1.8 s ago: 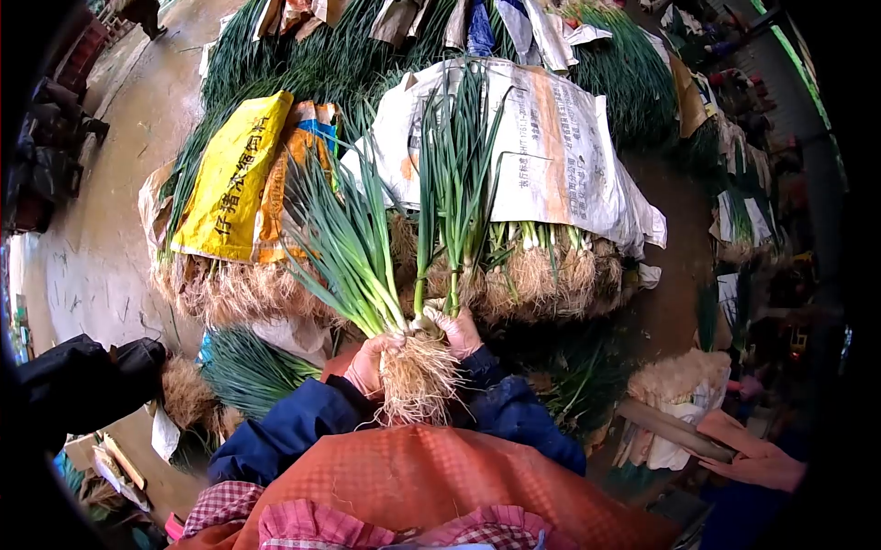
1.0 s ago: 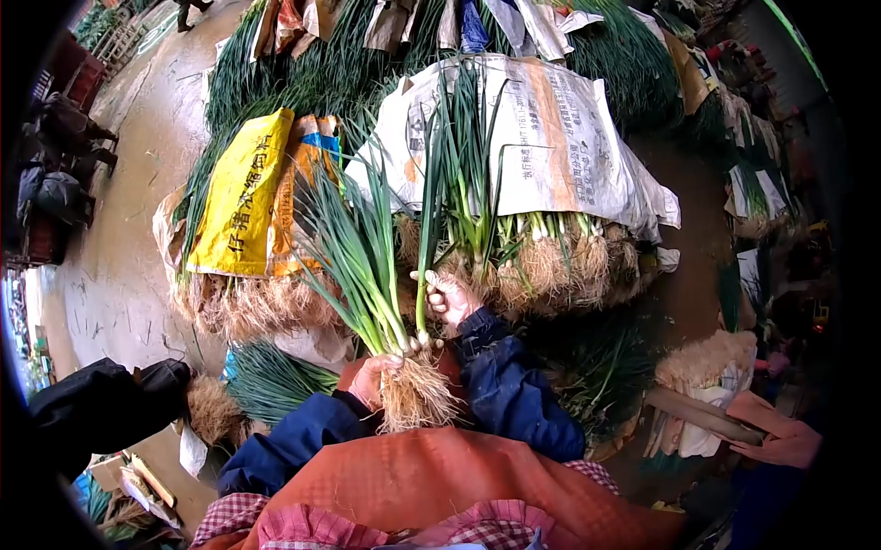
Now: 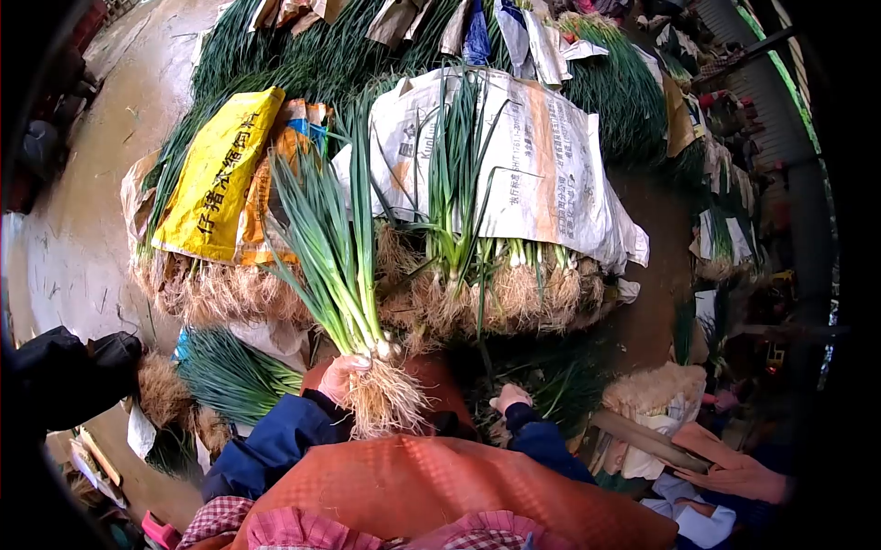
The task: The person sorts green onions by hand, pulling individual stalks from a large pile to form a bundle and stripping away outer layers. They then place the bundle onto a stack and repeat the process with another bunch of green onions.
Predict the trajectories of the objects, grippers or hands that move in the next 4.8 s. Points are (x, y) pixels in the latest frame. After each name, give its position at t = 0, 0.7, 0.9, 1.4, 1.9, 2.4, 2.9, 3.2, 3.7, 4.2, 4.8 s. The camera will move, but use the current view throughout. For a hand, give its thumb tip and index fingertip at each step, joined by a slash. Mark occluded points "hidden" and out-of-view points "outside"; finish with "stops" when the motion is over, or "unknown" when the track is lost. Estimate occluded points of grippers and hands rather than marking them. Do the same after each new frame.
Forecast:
bundle of green onions: (346, 300) (382, 288) (384, 287) (383, 291) (387, 298) hidden hidden hidden hidden hidden hidden
small bunch of unpeeled green onions: (454, 199) (447, 216) (445, 211) (448, 216) (445, 216) (441, 203) stops
left hand: (362, 361)/(381, 351) (406, 350)/(419, 345) (406, 352)/(415, 348) (398, 355)/(408, 352) (400, 349)/(421, 348) unknown
right hand: (488, 378)/(495, 382) (440, 322)/(434, 327) (454, 296)/(447, 299) (462, 313)/(452, 302) (421, 318)/(429, 328) (429, 306)/(429, 314) (412, 319)/(410, 323) (410, 324)/(409, 326) (511, 390)/(512, 379) (404, 337)/(402, 342) (487, 267)/(480, 266)

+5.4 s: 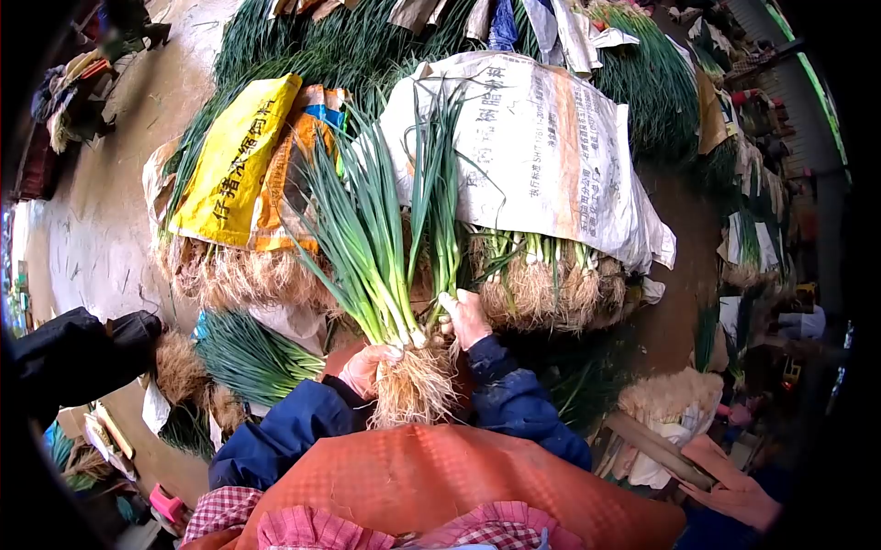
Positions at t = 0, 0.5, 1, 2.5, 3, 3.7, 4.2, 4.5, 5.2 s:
bundle of green onions: (379, 282) (367, 274) (349, 279) (339, 287) (351, 270) (367, 271) (369, 266) (370, 270) (398, 271)
peeled onion leaf: hidden hidden hidden hidden hidden (412, 287) (481, 393) hidden hidden
left hand: (397, 353)/(409, 348) (391, 344)/(410, 339) (351, 350)/(366, 345) (346, 361)/(379, 342) (388, 351)/(410, 333) (396, 354)/(417, 340) (399, 357)/(418, 343) (397, 362)/(416, 348) (401, 375)/(417, 361)
right hand: (442, 293)/(442, 305) (492, 322)/(472, 324) (441, 296)/(437, 299) (424, 339)/(420, 323) (490, 362)/(483, 356) (408, 308)/(414, 311) (500, 404)/(495, 390) (462, 345)/(471, 329) (395, 361)/(375, 351)

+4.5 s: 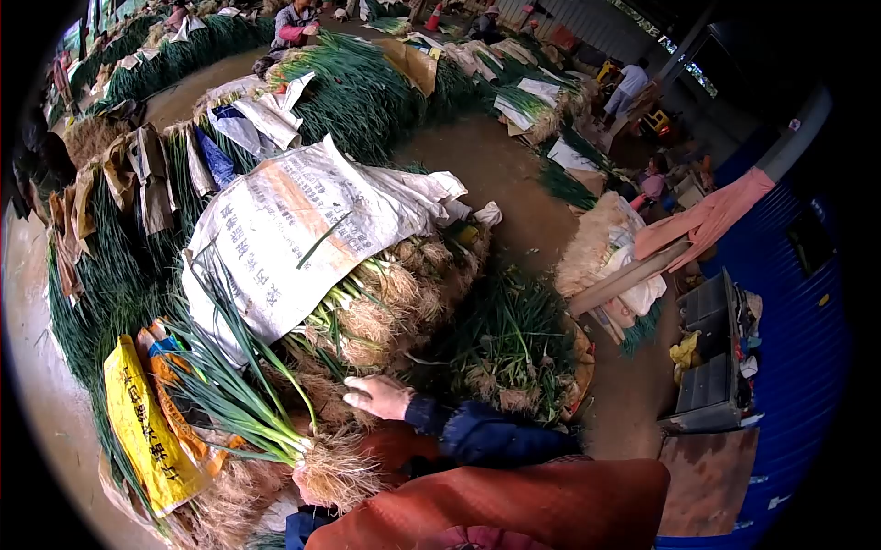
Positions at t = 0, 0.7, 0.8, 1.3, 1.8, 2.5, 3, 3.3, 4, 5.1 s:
bundle of green onions: (253, 412) (269, 398) (274, 389) (336, 277) (344, 274) (339, 274) (315, 297) (286, 300) (280, 304) (344, 311)
left hand: (325, 448)/(335, 430) (337, 454)/(345, 437) (339, 455)/(348, 438) (294, 392)/(266, 382) (355, 338)/(330, 334) (365, 323)/(368, 317) (331, 325)/(332, 320) (301, 329)/(307, 321) (314, 333)/(311, 334) (287, 387)/(257, 346)
right hand: (351, 400)/(350, 384) (324, 449)/(312, 456) (326, 444)/(317, 452) (350, 361)/(336, 361) (352, 356)/(346, 360) (391, 373)/(382, 331) (456, 356)/(446, 356) (499, 325)/(494, 331) (490, 292)/(474, 281) (547, 161)/(538, 157)

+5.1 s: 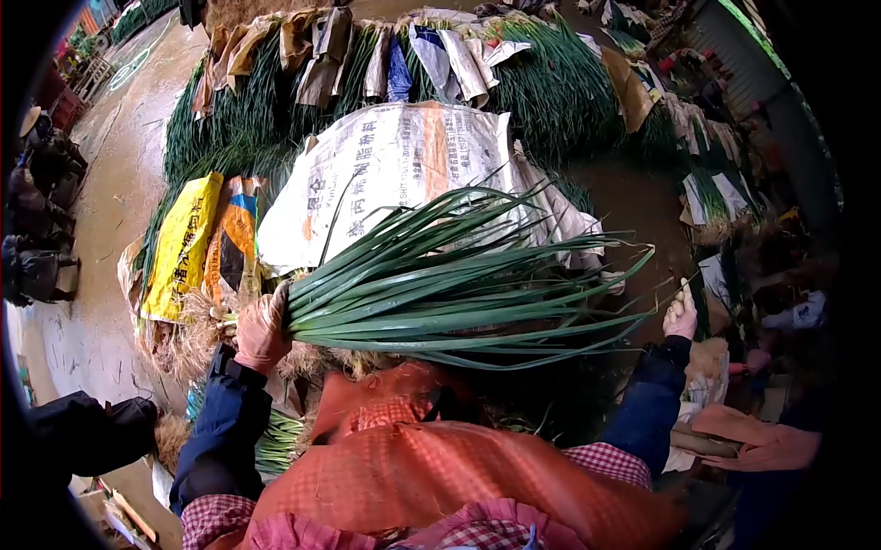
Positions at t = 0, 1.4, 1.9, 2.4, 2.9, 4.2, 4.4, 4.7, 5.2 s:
bundle of green onions: (385, 302) (402, 304) (393, 335) (387, 384) (328, 406) (242, 416) (244, 411) (246, 422) (250, 423)
left hand: (289, 326)/(283, 281) (327, 324)/(327, 295) (303, 367)/(304, 328) (296, 453)/(293, 423) (221, 412)/(227, 381) (143, 391)/(143, 375) (142, 391)/(142, 369) (148, 398)/(151, 383) (148, 400)/(147, 383)
right hand: (688, 292)/(684, 279) (530, 191)/(531, 191) (497, 222)/(484, 211) (525, 228)/(514, 219) (492, 352)/(460, 315) (432, 398)/(424, 396) (416, 419)/(397, 397) (424, 400)/(424, 388) (435, 400)/(429, 382)

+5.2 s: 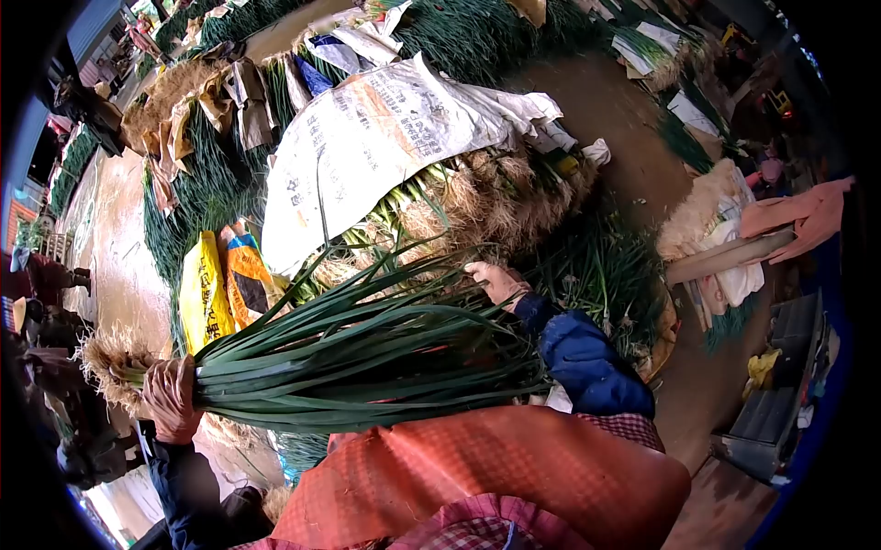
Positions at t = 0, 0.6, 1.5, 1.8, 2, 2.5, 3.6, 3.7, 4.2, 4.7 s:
bundle of green onions: (303, 368) (337, 355) (499, 237) (507, 234) (512, 233) (505, 246) (458, 281) (444, 278) (410, 252) (388, 256)
left hand: (196, 393)/(186, 357) (227, 379)/(221, 343) (328, 290)/(335, 257) unknown
right hand: (476, 278)/(460, 264) (516, 276)/(511, 279) (576, 264)/(571, 271) unknown

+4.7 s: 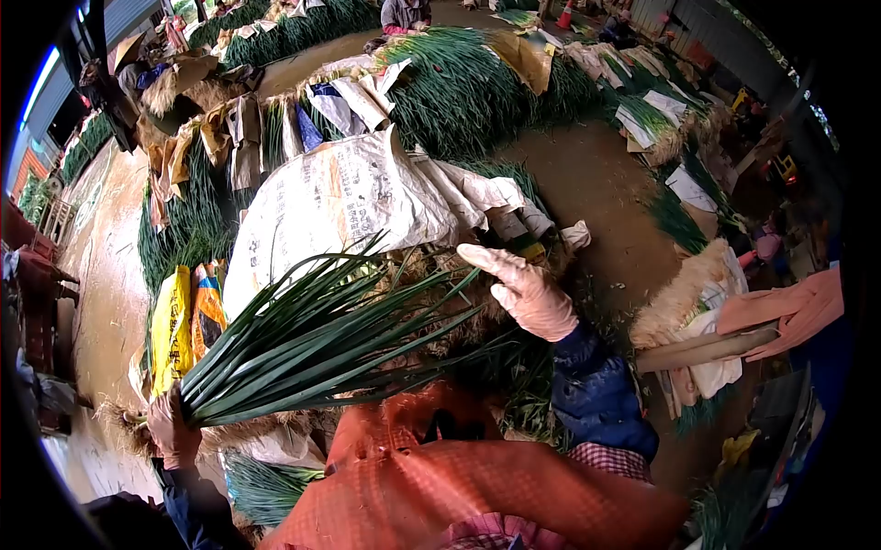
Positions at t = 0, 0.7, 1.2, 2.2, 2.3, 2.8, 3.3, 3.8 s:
bundle of green onions: (282, 355) (286, 373) (288, 380) (288, 365) (285, 363) (273, 356) (267, 357) (251, 356)
left hand: (191, 413)/(173, 382) (194, 420)/(180, 385) (197, 427)/(182, 392) (189, 422)/(177, 396) (190, 423)/(175, 392) (187, 423)/(176, 395) (193, 434)/(180, 403) (187, 452)/(169, 424)
right hand: (496, 290)/(474, 251) (490, 318)/(474, 264) (530, 298)/(538, 272) (522, 310)/(520, 298) (539, 300)/(544, 288) (480, 320)/(476, 300) (406, 350)/(385, 334) (462, 284)/(453, 279)

